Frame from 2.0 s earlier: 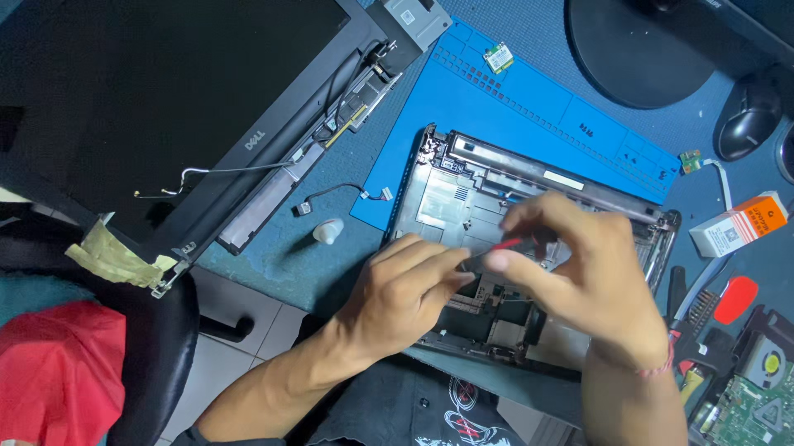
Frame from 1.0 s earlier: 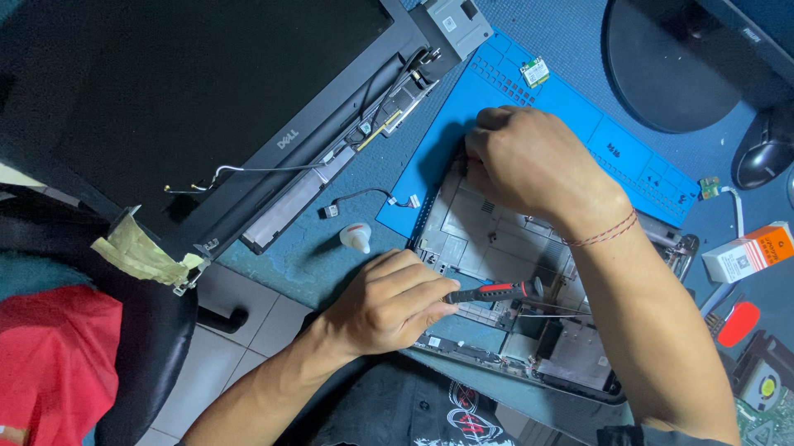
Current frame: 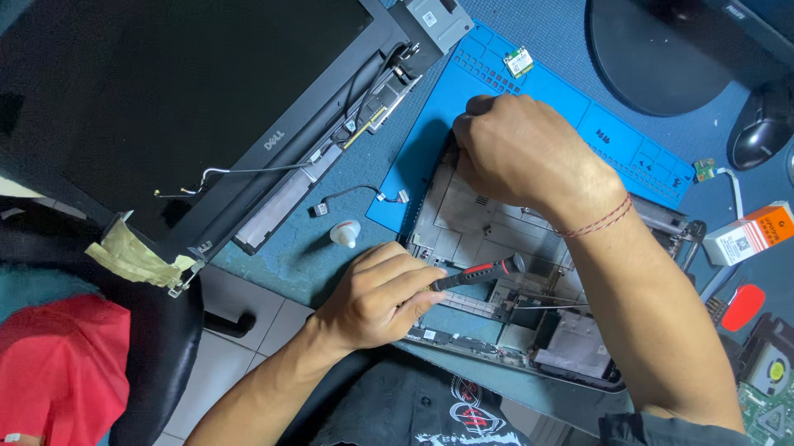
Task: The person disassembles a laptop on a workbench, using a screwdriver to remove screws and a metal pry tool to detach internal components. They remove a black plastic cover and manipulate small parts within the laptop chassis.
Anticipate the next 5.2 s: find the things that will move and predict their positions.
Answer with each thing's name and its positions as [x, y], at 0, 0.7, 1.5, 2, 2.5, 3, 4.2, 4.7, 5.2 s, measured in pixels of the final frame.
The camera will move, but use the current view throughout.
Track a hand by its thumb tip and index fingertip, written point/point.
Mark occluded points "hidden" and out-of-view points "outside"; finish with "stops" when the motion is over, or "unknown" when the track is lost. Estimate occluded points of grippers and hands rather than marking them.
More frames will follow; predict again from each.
black and red screwdriver: [462, 278] [459, 277] [457, 261] [459, 264] [457, 262] [466, 257] [519, 130] [506, 134] [509, 124]
left hand: [443, 289]/[449, 275] [443, 287]/[448, 275] [442, 276]/[446, 264] [445, 279]/[448, 267] [442, 278]/[449, 265] [449, 278]/[446, 259] [491, 233]/[459, 160] [491, 225]/[461, 159] [489, 226]/[457, 161]
right hand: [464, 144]/[477, 150] [458, 147]/[474, 154] [455, 153]/[470, 150] [455, 148]/[474, 153] [459, 147]/[472, 153] [517, 240]/[499, 211] [522, 125]/[548, 88] [493, 132]/[494, 103] [519, 135]/[508, 86]

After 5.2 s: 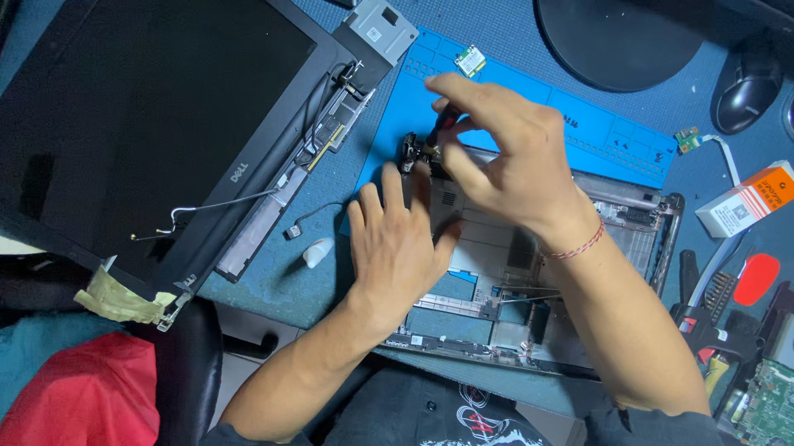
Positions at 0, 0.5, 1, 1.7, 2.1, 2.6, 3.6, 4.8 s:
black and red screwdriver: [443, 125] [450, 126] [448, 136] [458, 129] [457, 131] [469, 137] [613, 265] [664, 292]
left hand: [460, 225]/[416, 166] [457, 226]/[416, 170] [458, 225]/[419, 170] [464, 230]/[417, 176] [462, 228]/[415, 170] [460, 230]/[418, 171] [510, 256]/[508, 246] [528, 259]/[533, 257]
right hand: [458, 133]/[430, 89] [437, 129]/[452, 111] [434, 138]/[455, 131] [443, 142]/[444, 112] [445, 136]/[443, 117] [470, 138]/[472, 121] [596, 249]/[607, 241] [569, 260]/[551, 260]

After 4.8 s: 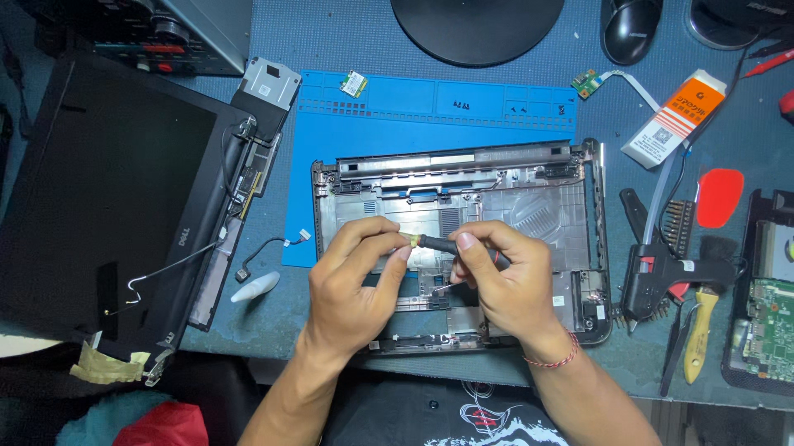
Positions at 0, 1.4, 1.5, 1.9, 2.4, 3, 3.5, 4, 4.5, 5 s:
black and red screwdriver: [449, 245] [374, 134] [378, 135] [392, 137] stops
left hand: [403, 245]/[408, 242] [358, 237]/[322, 203] [356, 236]/[320, 202] [355, 233]/[325, 206] [360, 237]/[327, 208] [360, 236]/[330, 211] [360, 231]/[326, 201] [371, 223]/[326, 183] [375, 225]/[329, 187] [377, 221]/[327, 181]
right hand: [461, 235]/[449, 240] [382, 136]/[367, 125] [352, 164]/[334, 158] [340, 179]/[331, 172] [334, 170]/[344, 179] [326, 165]/[331, 179] [387, 187]/[379, 185] [386, 236]/[390, 226] [406, 270]/[411, 248] [403, 270]/[409, 245]

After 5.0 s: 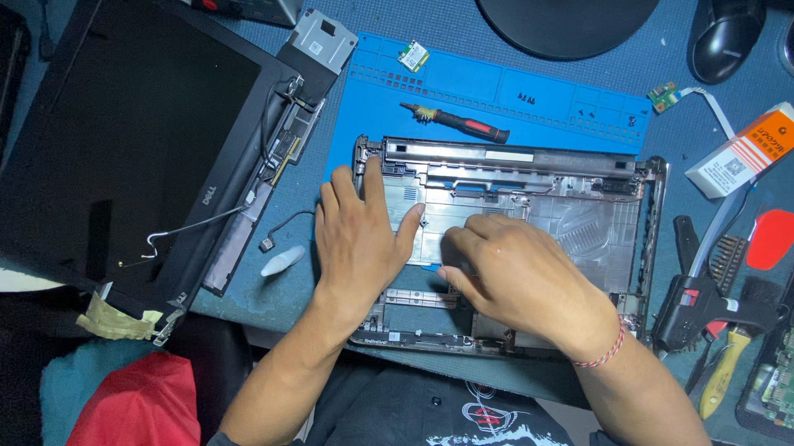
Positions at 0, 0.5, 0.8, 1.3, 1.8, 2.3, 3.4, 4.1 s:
left hand: [418, 211]/[373, 161] [390, 229]/[375, 198] [378, 266]/[379, 268] [371, 282]/[380, 285] [292, 306]/[280, 322] [419, 228]/[377, 177] [390, 201]/[377, 160] [392, 215]/[377, 172]
right hand: [446, 270]/[452, 244] [470, 252]/[452, 242] [442, 243]/[449, 248] [442, 247]/[449, 253] [404, 275]/[418, 265] [434, 273]/[450, 262] [447, 269]/[459, 255] [475, 304]/[478, 283]

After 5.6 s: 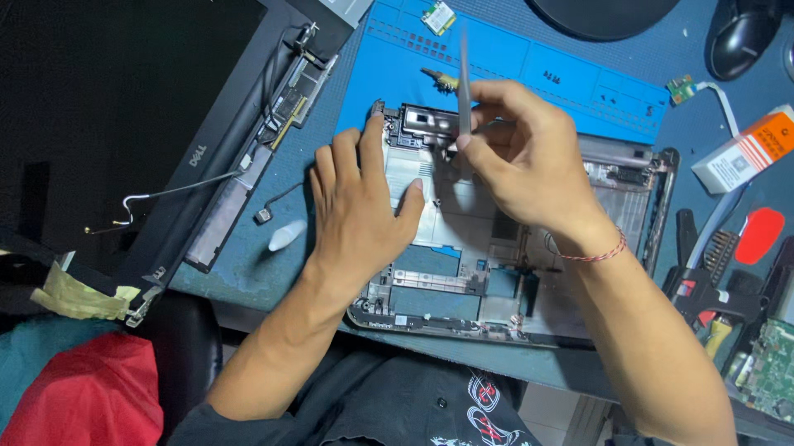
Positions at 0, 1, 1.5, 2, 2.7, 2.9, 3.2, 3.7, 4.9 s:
metal tweezers: [464, 105] [467, 104] [440, 98] [438, 99] [439, 85] [441, 84] [445, 76] [491, 83] [406, 105]
left hand: [418, 188]/[379, 119] [421, 165]/[390, 130] [417, 180]/[393, 131] [420, 188]/[392, 129] [419, 188]/[391, 130] [421, 188]/[392, 130] [420, 193]/[391, 129] [414, 184]/[385, 140] [420, 199]/[383, 154]
right hand: [465, 138]/[458, 99] [428, 97]/[437, 98] [414, 89]/[422, 102] [414, 92]/[421, 101] [413, 87]/[418, 97] [413, 86]/[419, 98] [419, 83]/[422, 60] [462, 85]/[461, 66] [372, 103]/[393, 120]

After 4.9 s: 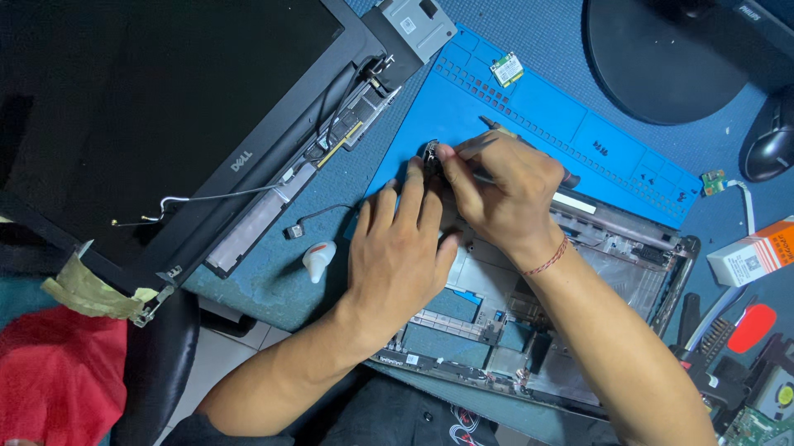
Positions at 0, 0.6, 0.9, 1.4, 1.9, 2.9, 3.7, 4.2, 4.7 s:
metal tweezers: [469, 151] [446, 149] [508, 148] [582, 335] [551, 317] [641, 362] hidden hidden hidden
black hot glue gun with glue stick: [702, 378] [702, 378] [702, 378] [702, 378] [702, 378] [719, 404] [650, 344] [642, 346] [635, 348]
left hand: [455, 239]/[430, 190] [454, 239]/[429, 201] [450, 242]/[434, 191] [464, 227]/[455, 168] [552, 316]/[554, 280] [704, 436]/[689, 401] [630, 380]/[625, 356] [614, 374]/[609, 355] [608, 381]/[606, 358]
right hand: [441, 146]/[456, 166] [433, 151]/[449, 168] [473, 140]/[480, 151] [572, 340]/[571, 319] [546, 308]/[547, 301] [752, 440]/[765, 413] [674, 376]/[706, 343] [675, 382]/[708, 352] [667, 387]/[698, 357]

